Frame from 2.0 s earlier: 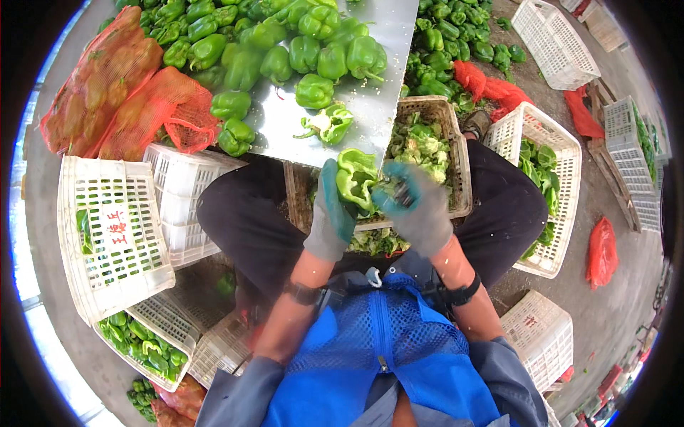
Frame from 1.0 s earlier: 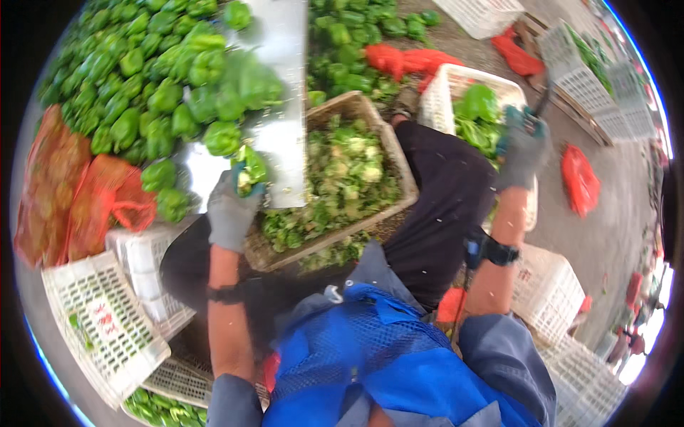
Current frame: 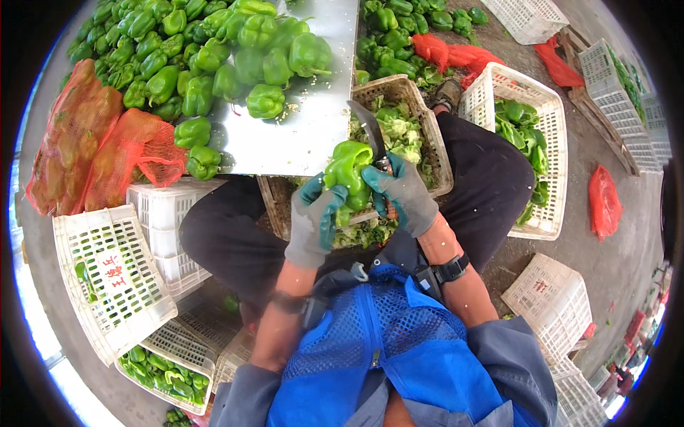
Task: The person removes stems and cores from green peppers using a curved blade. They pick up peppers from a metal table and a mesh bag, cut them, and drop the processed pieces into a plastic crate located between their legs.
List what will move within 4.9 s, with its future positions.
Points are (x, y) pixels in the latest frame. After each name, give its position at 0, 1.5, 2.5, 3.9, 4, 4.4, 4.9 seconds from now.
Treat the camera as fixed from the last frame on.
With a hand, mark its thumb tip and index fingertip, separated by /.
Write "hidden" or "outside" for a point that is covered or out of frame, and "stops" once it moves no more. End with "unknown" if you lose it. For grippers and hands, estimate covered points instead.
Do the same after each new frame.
curved knife: (371, 131) (451, 57) (442, 146) (293, 133) (290, 133) (300, 145) (287, 124)
green pepper half with stem: (348, 174) (440, 117) hidden hidden hidden hidden hidden
green bell pepper: (265, 101) (262, 103) (296, 150) (308, 147) (305, 148) (297, 147) (314, 109)
left hand: (334, 191)/(342, 177) (277, 114)/(243, 94) (271, 143)/(288, 136) (296, 146)/(286, 140) (297, 147)/(283, 141) (289, 151)/(288, 144) (256, 172)/(275, 151)
right hand: (365, 168)/(364, 170) (460, 97)/(425, 98) (424, 146)/(432, 137) (329, 175)/(335, 163) (328, 175)/(334, 164) (321, 169)/(326, 165) (305, 153)/(315, 150)

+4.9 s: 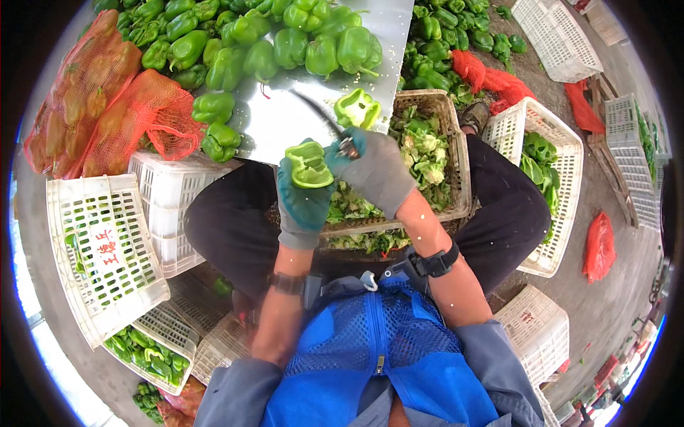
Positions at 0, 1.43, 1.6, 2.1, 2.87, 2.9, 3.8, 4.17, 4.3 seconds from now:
curved knife: (325, 118) (454, 129) (430, 164) (408, 194) (430, 145) (432, 144) (433, 139) (380, 137) (404, 101)
green bell pepper: (357, 109) (433, 152) (420, 174) (391, 180) (360, 191) (358, 190) (360, 185) (353, 156) (354, 146)
left hand: (282, 163)/(305, 144) (446, 94)/(439, 69) (401, 142)/(413, 152) (395, 183)/(401, 163) (378, 195)/(380, 173) (363, 188)/(375, 169) (347, 172)/(369, 165) (310, 164)/(325, 153) (269, 160)/(246, 144)
right hand: (339, 153)/(349, 152) (421, 175)/(437, 155) (426, 203)/(440, 167) (396, 198)/(413, 180) (398, 185)/(397, 176) (403, 185)/(400, 175) (401, 173)/(406, 162) (354, 183)/(365, 162) (370, 157)/(363, 146)

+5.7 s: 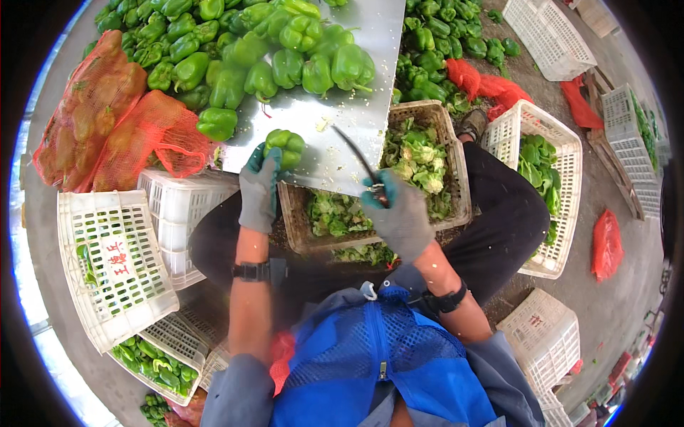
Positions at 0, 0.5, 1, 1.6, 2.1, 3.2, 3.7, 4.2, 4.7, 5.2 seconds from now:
curved knife: (359, 157) (335, 166) (318, 156) (334, 132) (348, 136) (354, 170) (316, 112) (333, 137) (371, 152) (433, 152)
green bell pepper: (284, 148) (321, 157) (321, 158) (329, 131) (330, 121) (330, 121) (325, 126) (333, 171) (356, 214) (371, 214)
hollow green pepper half: hidden hidden hidden (319, 195) (278, 165) hidden hidden hidden hidden hidden
left hand: (271, 150)/(274, 143) (314, 160)/(313, 153) (320, 159)/(318, 151) (297, 181)/(326, 162) (282, 157)/(275, 145) (293, 101)/(284, 83) (302, 147)/(297, 128) (320, 163)/(329, 152) (342, 196)/(353, 179) (338, 194)/(360, 175)
right hand: (364, 195)/(370, 184) (350, 199)/(354, 187) (348, 189)/(345, 169) (337, 165)/(347, 159) (340, 147)/(354, 130) (357, 192)/(365, 186) (340, 138)/(344, 109) (344, 175)/(355, 153) (359, 203)/(365, 182) (403, 181)/(403, 166)

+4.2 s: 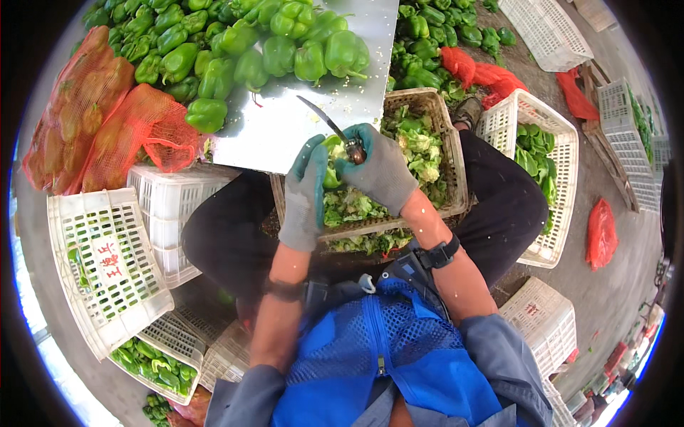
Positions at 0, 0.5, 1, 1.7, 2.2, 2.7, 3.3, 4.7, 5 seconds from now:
curved knife: (330, 125) (370, 140) (434, 141) (438, 142) (376, 153) (428, 141) (434, 148) (423, 146) (391, 76)
green bell pepper: (332, 160) (356, 205) (372, 204) (366, 208) (372, 207) (387, 208) (291, 138) hidden hidden
large green bell pepper: (346, 54) (346, 54) (346, 54) (346, 54) (346, 54) (346, 54) (346, 54) (338, 84) (344, 91)
left hand: (317, 152)/(326, 141) (341, 185)/(352, 168) (337, 183)/(359, 164) (359, 203)/(358, 161) (371, 221)/(374, 173) (382, 222)/(378, 168) (294, 148)/(282, 116) (336, 102)/(314, 69) (333, 112)/(323, 79)
right hand: (342, 164)/(353, 141) (358, 193)/(364, 171) (403, 171)/(403, 155) (414, 166)/(421, 159) (377, 202)/(382, 189) (409, 201)/(408, 190) (414, 179)/(415, 174) (408, 175)/(413, 169) (386, 114)/(393, 100)

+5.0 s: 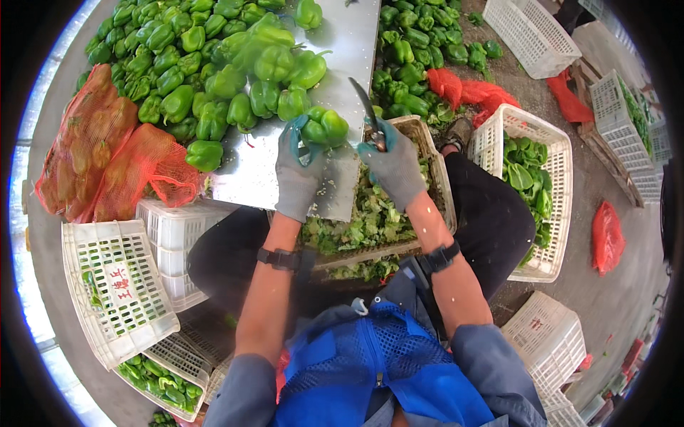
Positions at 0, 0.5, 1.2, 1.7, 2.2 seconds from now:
curved knife: (368, 110) (330, 160) (332, 195) (326, 204) (307, 176)
large green bell pepper: (325, 128) (311, 177) (318, 174) (308, 181) (278, 201)
left hand: (316, 149)/(304, 119) (302, 184)/(289, 170) (313, 182)/(294, 169) (309, 178)/(298, 173) (255, 199)/(275, 181)
right hand: (365, 148)/(373, 133) (331, 195)/(339, 181) (332, 207)/(341, 196) (326, 215)/(331, 204) (314, 209)/(321, 212)

